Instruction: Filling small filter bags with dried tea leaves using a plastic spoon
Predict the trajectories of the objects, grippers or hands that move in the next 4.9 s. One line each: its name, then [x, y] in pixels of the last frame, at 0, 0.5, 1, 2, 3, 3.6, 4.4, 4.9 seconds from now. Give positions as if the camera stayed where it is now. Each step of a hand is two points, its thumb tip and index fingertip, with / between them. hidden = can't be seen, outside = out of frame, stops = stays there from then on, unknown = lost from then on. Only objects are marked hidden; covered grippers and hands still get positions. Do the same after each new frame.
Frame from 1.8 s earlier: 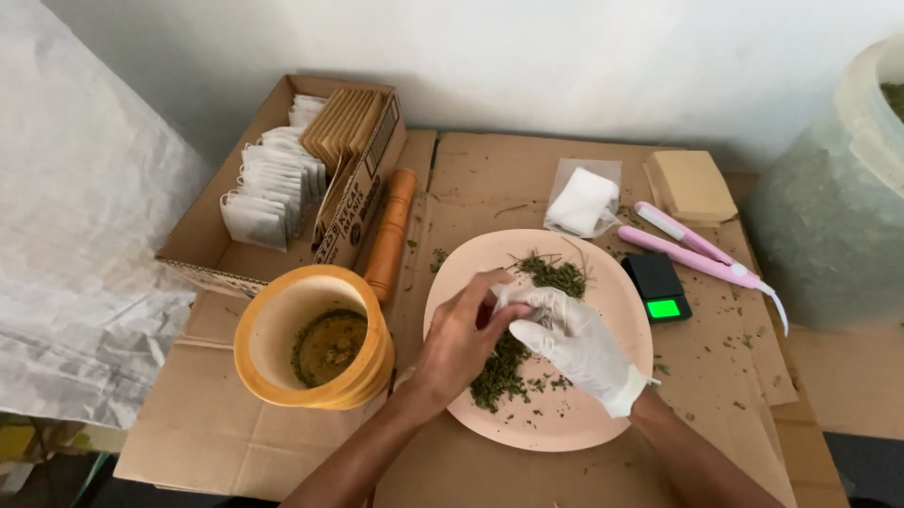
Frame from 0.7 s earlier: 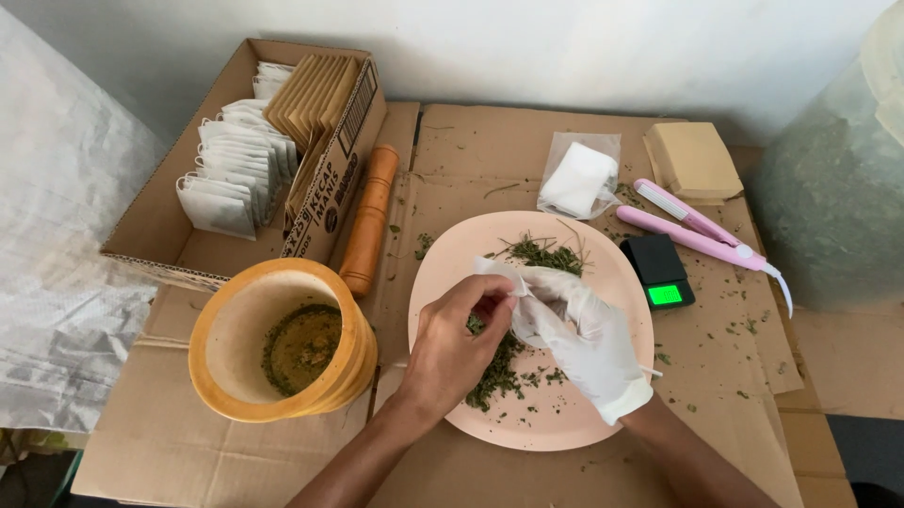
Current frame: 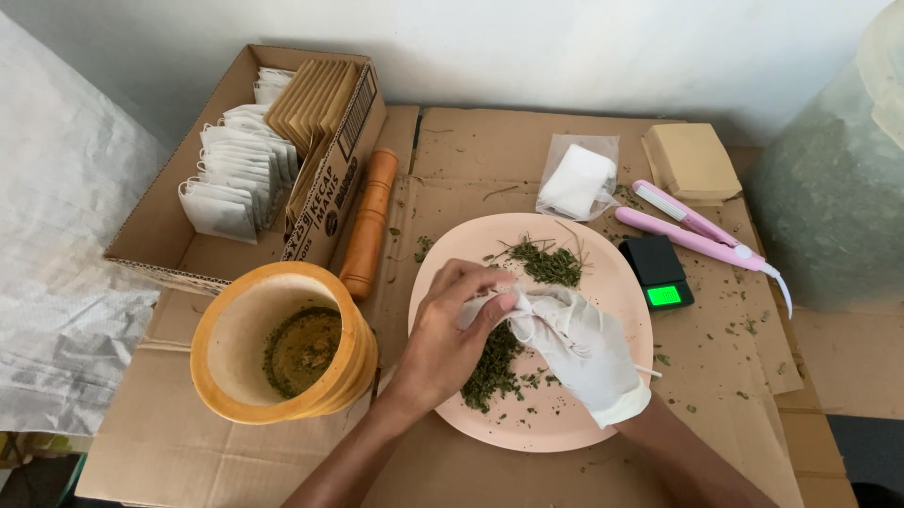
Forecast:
small white filter bag: [497, 308] [511, 307] [516, 322] [534, 316] [515, 316] [519, 329] [509, 341] [507, 330]
left hand: [507, 297]/[511, 281] [509, 298]/[522, 289] [523, 312]/[536, 300] [535, 341]/[551, 293] [513, 308]/[508, 276] [514, 307]/[523, 304] [525, 322]/[529, 317] [531, 350]/[527, 314]
right hand: [521, 319]/[518, 310] [513, 324]/[524, 306] [510, 360]/[503, 350] [528, 336]/[519, 343] [525, 343]/[532, 350] [487, 345]/[509, 271] [503, 312]/[507, 281] [505, 347]/[503, 314]

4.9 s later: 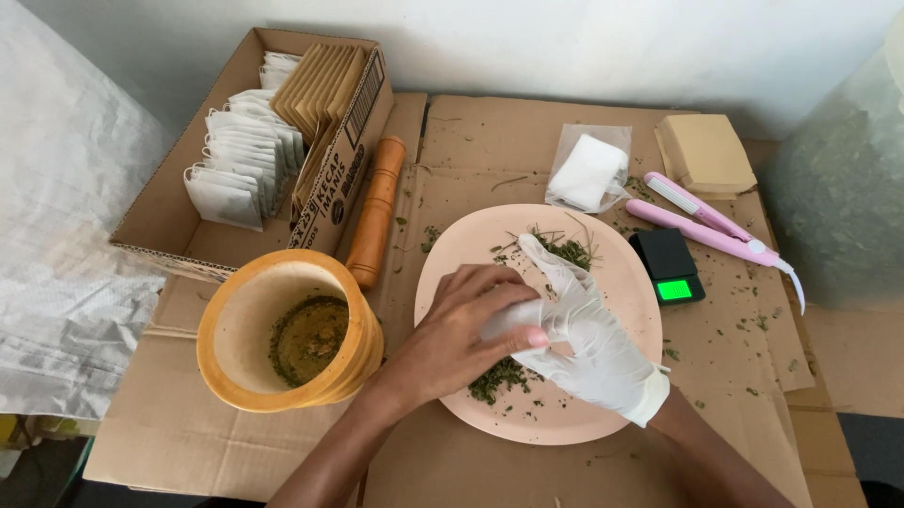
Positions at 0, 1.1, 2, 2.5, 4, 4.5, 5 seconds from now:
small white filter bag: [514, 322] [480, 294] [467, 290] [472, 290] [487, 294] [470, 277] [476, 288]
white plastic spoon: hidden [574, 320] [575, 268] [550, 295] [558, 313] [539, 309] [558, 301]
left hand: [539, 342]/[535, 306] [499, 310]/[484, 276] [479, 303]/[468, 272] [481, 305]/[474, 272] [513, 316]/[481, 255] [467, 304]/[462, 250] [469, 307]/[484, 253]
right hand: [512, 339]/[510, 306] [566, 345]/[569, 328] [574, 265]/[566, 257] [556, 289]/[542, 289] [569, 326]/[571, 314] [546, 292]/[532, 301] [568, 284]/[556, 298]

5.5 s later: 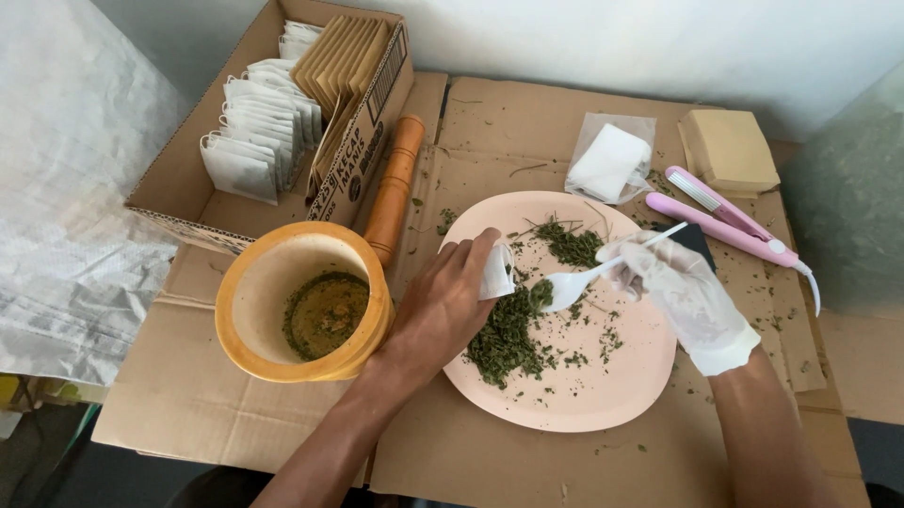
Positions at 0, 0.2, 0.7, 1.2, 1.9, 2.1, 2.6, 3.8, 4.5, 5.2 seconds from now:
small white filter bag: [496, 272] [501, 278] [509, 283] [519, 299] [525, 301] [526, 302] [518, 290] [499, 278] [509, 286] [529, 301]
white plastic spoon: [603, 267] [623, 252] [617, 253] [592, 278] [574, 292] [592, 289] [632, 279] [584, 268] [603, 262] [621, 278]
left hand: [486, 296]/[500, 236] [467, 309]/[505, 225] [479, 300]/[506, 237] [486, 302]/[514, 264] [486, 299]/[517, 276] [495, 293]/[518, 275] [475, 294]/[509, 260] [479, 299]/[489, 253] [460, 295]/[503, 255] [557, 329]/[540, 266]
right hand: [629, 248]/[602, 253] [659, 239]/[638, 244] [650, 244]/[622, 238] [603, 273]/[578, 276] [578, 300]/[557, 286] [601, 295]/[579, 281] [677, 273]/[652, 273] [609, 258]/[588, 261] [643, 250]/[604, 253] [647, 270]/[623, 265]

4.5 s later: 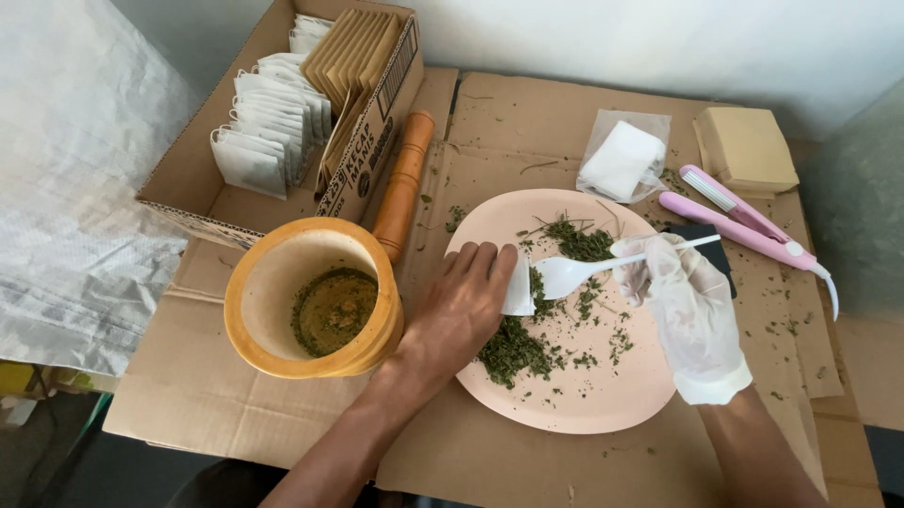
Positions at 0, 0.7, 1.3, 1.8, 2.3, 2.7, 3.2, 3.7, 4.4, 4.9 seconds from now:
small white filter bag: [518, 285] [539, 301] [541, 289] [519, 275] [505, 267] [507, 262] [511, 269] [528, 285] [536, 290] [542, 296]
white plastic spoon: [616, 262] [635, 280] [605, 296] [623, 278] [617, 253] [589, 277] [614, 270] [633, 256] [593, 293] [606, 291]
left hand: [469, 294]/[513, 254] [568, 330]/[551, 265] [552, 309]/[550, 253] [525, 300]/[522, 240] [522, 298]/[514, 244] [519, 280]/[513, 236] [524, 290]/[516, 241] [540, 307]/[530, 247] [545, 315]/[535, 256] [551, 320]/[545, 265]
right hand: [658, 251]/[617, 253] [662, 272]/[637, 266] [621, 301]/[595, 284] [653, 284]/[629, 270] [645, 233]/[620, 241] [614, 256]/[590, 263] [647, 250]/[619, 258] [676, 244]/[635, 246] [605, 300]/[579, 280] [626, 292]/[594, 275]

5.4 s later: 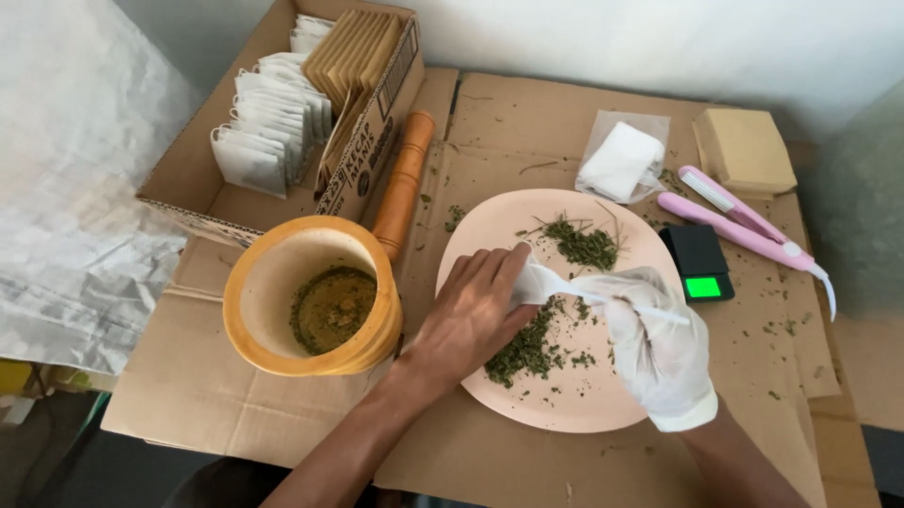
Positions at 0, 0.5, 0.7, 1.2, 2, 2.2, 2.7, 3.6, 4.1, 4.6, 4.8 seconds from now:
small white filter bag: [531, 282] [506, 262] [508, 257] [509, 265] [510, 266] [520, 275] [527, 282] [504, 258] [510, 266] [518, 276] [521, 280]
white plastic spoon: [599, 299] [633, 260] [590, 287] [593, 277] [616, 260] [636, 250] [588, 283] [574, 261] [599, 264] [631, 248] [602, 263]
left hand: [542, 306]/[531, 248] [507, 285]/[498, 229] [513, 304]/[506, 247] [514, 290]/[506, 233] [518, 293]/[512, 242] [528, 299]/[521, 244] [530, 308]/[525, 249] [506, 279]/[500, 228] [513, 291]/[512, 234] [528, 301]/[519, 249] [528, 308]/[525, 257]
right hand: [609, 306]/[587, 283] [665, 230]/[642, 256] [618, 247]/[599, 269] [621, 243]/[595, 264] [655, 242]/[625, 245] [682, 237]/[658, 262] [603, 284]/[581, 285] [598, 256]/[577, 255] [629, 241]/[603, 251] [677, 237]/[640, 237] [631, 254]/[597, 260]

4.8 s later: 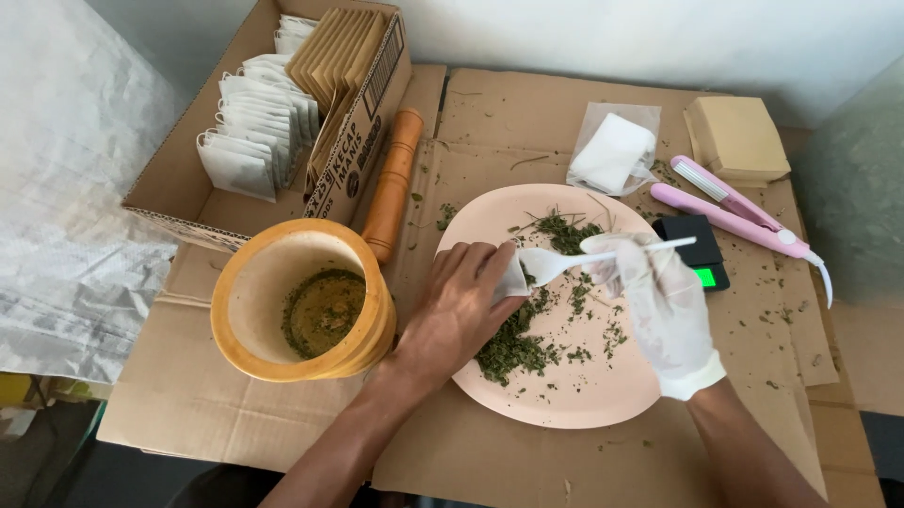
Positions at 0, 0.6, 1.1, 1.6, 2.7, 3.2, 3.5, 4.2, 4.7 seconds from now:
small white filter bag: [513, 277] [523, 277] [522, 275] [518, 273] [502, 263] [502, 263] [519, 278] [516, 273] [501, 261]
white plastic spoon: [593, 257] [582, 289] [594, 290] [612, 268] [561, 287] [615, 245] [612, 249] [620, 270] [571, 270]
left hand: [521, 305]/[516, 253] [523, 303]/[517, 248] [530, 298]/[519, 241] [521, 301]/[516, 245] [511, 288]/[504, 235] [516, 285]/[501, 231] [528, 305]/[521, 252] [523, 300]/[517, 245] [511, 285]/[499, 230]
right hand: [622, 247]/[589, 254] [592, 294]/[573, 279] [612, 298]/[589, 281] [643, 261]/[616, 260] [576, 262]/[560, 279] [656, 234]/[618, 234] [648, 236]/[609, 239] [600, 273]/[592, 265] [584, 254]/[570, 263]

